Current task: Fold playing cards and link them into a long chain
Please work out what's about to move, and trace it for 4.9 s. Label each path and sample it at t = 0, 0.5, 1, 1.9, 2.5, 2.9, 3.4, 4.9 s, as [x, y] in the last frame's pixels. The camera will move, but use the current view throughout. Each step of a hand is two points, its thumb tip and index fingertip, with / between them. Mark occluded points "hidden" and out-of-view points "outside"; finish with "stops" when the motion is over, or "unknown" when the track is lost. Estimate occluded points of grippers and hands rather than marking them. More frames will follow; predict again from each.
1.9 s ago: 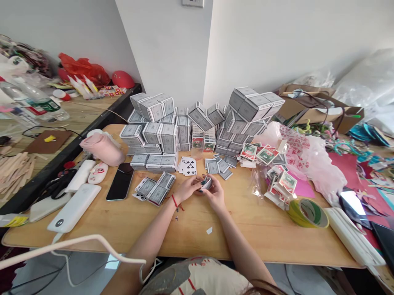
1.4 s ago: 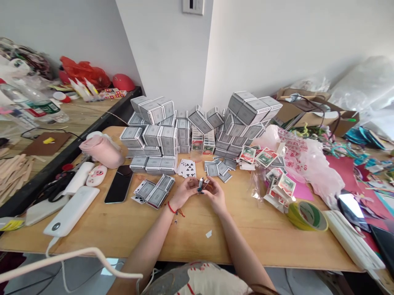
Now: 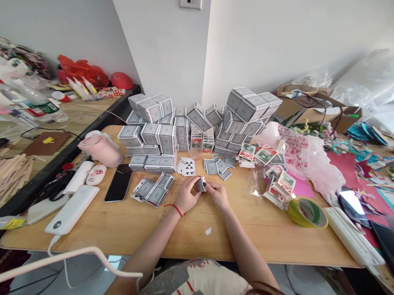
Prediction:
left hand: [200, 192]/[201, 178] [199, 192]/[202, 180] [197, 189]/[200, 177] [197, 185]/[198, 186] [192, 181]/[192, 190] [196, 183]/[195, 192] [202, 186]/[200, 189] [199, 183]/[195, 196]
right hand: [205, 185]/[201, 184] [205, 185]/[203, 188] [202, 190]/[201, 180] [201, 191]/[199, 191] [201, 190]/[200, 190] [205, 184]/[204, 193] [206, 184]/[203, 192] [208, 183]/[207, 193]

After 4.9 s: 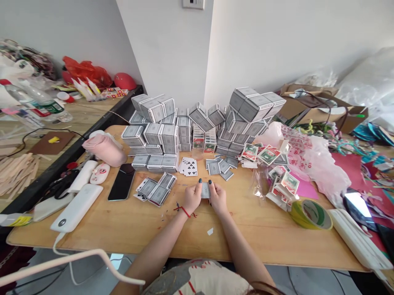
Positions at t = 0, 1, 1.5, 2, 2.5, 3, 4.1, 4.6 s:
folded grey-backed playing card link: [205, 191] [229, 172] stops
eight of clubs playing card: [190, 167] [190, 166] [197, 173] [208, 182] [210, 182] [212, 179] [211, 183] [208, 182]
seven of clubs playing card: hidden hidden [190, 167] [190, 167] [191, 166] [190, 166] [203, 181] [200, 181]
left hand: [201, 183]/[197, 196] [198, 179]/[197, 169] [198, 181]/[202, 176] [204, 191]/[208, 189] [198, 178]/[198, 170] [196, 178]/[196, 170] [200, 181]/[201, 182] [200, 183]/[200, 184]
right hand: [210, 183]/[209, 193] [217, 182]/[217, 176] [215, 180]/[210, 179] [211, 182]/[210, 185] [215, 181]/[216, 182] [214, 182]/[216, 179] [213, 183]/[210, 179] [213, 182]/[209, 185]

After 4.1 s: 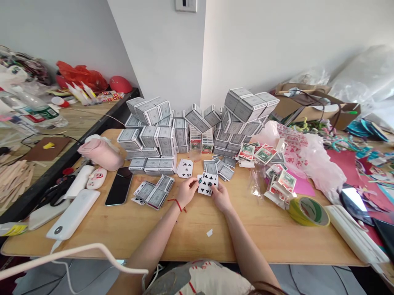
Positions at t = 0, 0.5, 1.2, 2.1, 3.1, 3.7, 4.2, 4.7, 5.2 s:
eight of clubs playing card: [209, 184] [206, 184] [206, 184] [206, 185] [207, 186] [205, 188] [203, 188] [203, 191] [208, 194]
seven of clubs playing card: [201, 182] [198, 182] [197, 183] [198, 184] [202, 186] [200, 188] [199, 189] [200, 193] [204, 197]
left hand: [198, 183]/[200, 184] [198, 184]/[198, 186] [199, 184]/[198, 185] [195, 183]/[196, 189] [203, 185]/[206, 187] [203, 186]/[204, 191] [198, 187]/[199, 194] [197, 188]/[200, 193] [204, 193]/[205, 189]
right hand: [211, 184]/[208, 180] [211, 183]/[208, 186] [211, 183]/[207, 186] [210, 184]/[208, 185] [211, 185]/[208, 185] [208, 188]/[205, 186] [205, 189]/[204, 186] [204, 189]/[204, 186] [210, 185]/[210, 188]

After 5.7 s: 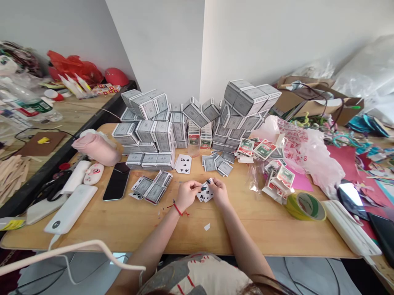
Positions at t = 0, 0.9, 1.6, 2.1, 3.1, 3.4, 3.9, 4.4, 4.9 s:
eight of clubs playing card: [205, 192] [199, 194] [198, 194] [201, 182] [202, 183] [202, 183] [199, 182] [196, 180] [202, 182]
seven of clubs playing card: [201, 194] [192, 196] [192, 195] [194, 184] [194, 183] [195, 183] hidden hidden hidden
left hand: [203, 188]/[204, 188] [197, 183]/[198, 176] [200, 182]/[196, 175] [198, 180]/[199, 179] [198, 183]/[200, 180] [198, 183]/[200, 181] [198, 181]/[201, 180] [197, 183]/[198, 182] [197, 185]/[199, 176]
right hand: [209, 181]/[208, 184] [200, 186]/[202, 190] [201, 188]/[203, 194] [208, 180]/[206, 182] [207, 182]/[206, 181] [207, 183]/[205, 181] [204, 188]/[201, 184] [201, 190]/[197, 183] [209, 186]/[206, 181]

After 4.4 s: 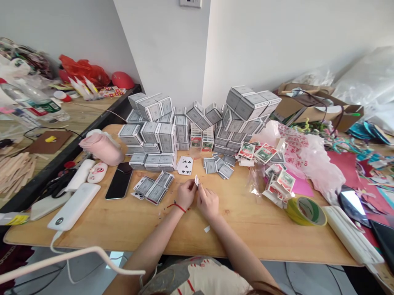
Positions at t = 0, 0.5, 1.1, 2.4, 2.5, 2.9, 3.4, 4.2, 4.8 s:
eight of clubs playing card: [197, 182] [203, 183] [201, 183] [199, 186] [199, 186] [196, 184] [203, 186] [205, 186] [206, 185]
left hand: [198, 184]/[199, 183] [198, 186]/[201, 178] [197, 185]/[198, 178] [194, 183]/[194, 175] [194, 183]/[195, 176] [194, 183]/[196, 179] [196, 183]/[199, 181] [201, 182]/[198, 188] [203, 186]/[202, 196]
right hand: [202, 192]/[198, 185] [209, 188]/[207, 183] [206, 189]/[203, 183] [205, 189]/[202, 193] [205, 190]/[202, 193] [203, 194]/[198, 186] [207, 187]/[208, 193] [208, 186]/[208, 192] [210, 184]/[210, 191]

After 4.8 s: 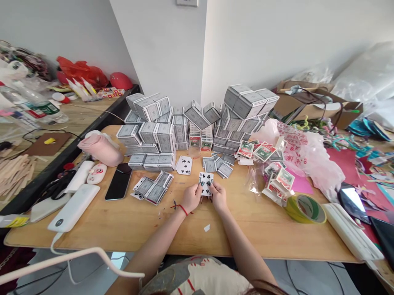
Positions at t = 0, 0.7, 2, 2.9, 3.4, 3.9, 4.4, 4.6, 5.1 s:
eight of clubs playing card: [206, 184] [203, 188] [202, 193] [196, 192] [195, 193] [194, 192] [194, 191] [193, 190] [194, 185]
left hand: [203, 186]/[201, 196] [200, 185]/[201, 181] [196, 187]/[200, 187] [197, 185]/[197, 184] [195, 185]/[195, 187] [195, 182]/[195, 184] [196, 181]/[195, 184] [196, 179]/[195, 182] [192, 181]/[191, 182]
right hand: [209, 183]/[210, 191] [209, 185]/[206, 182] [207, 186]/[207, 187] [200, 186]/[201, 187] [197, 187]/[198, 189] [198, 186]/[198, 188] [199, 187]/[196, 185] [200, 188]/[196, 184] [203, 182]/[201, 180]

